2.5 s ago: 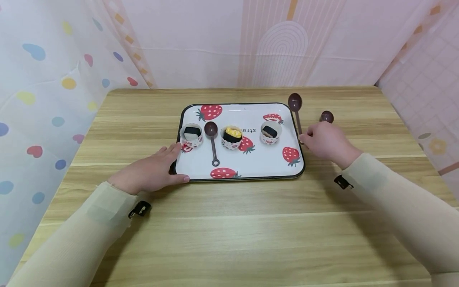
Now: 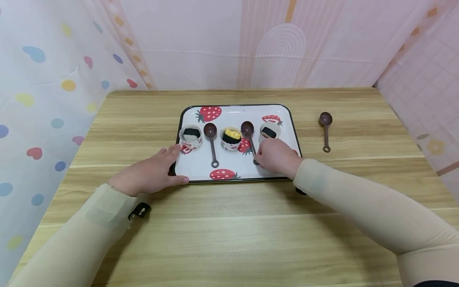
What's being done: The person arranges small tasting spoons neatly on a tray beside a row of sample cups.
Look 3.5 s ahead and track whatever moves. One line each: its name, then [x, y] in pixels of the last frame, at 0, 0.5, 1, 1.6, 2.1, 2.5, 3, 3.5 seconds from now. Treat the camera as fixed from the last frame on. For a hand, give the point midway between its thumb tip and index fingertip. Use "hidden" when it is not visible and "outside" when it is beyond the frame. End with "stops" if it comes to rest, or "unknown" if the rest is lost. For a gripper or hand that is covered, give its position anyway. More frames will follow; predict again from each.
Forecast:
small brown tasting spoon: [326, 131] [326, 131] [326, 131] [326, 131] [326, 130] [324, 128] [315, 122] [288, 131]
right hand: [246, 163] [245, 161] [243, 153] [310, 137] [318, 146] [316, 149] [309, 146] [288, 154]

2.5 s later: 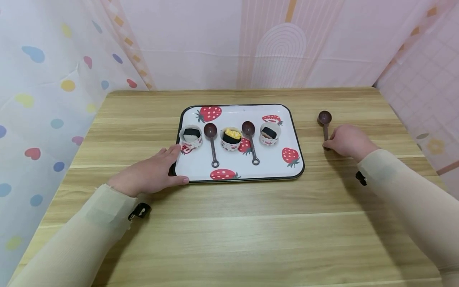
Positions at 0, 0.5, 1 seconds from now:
small brown tasting spoon: [326, 129] [316, 122] [290, 132]
right hand: [316, 148] [309, 146] [288, 154]

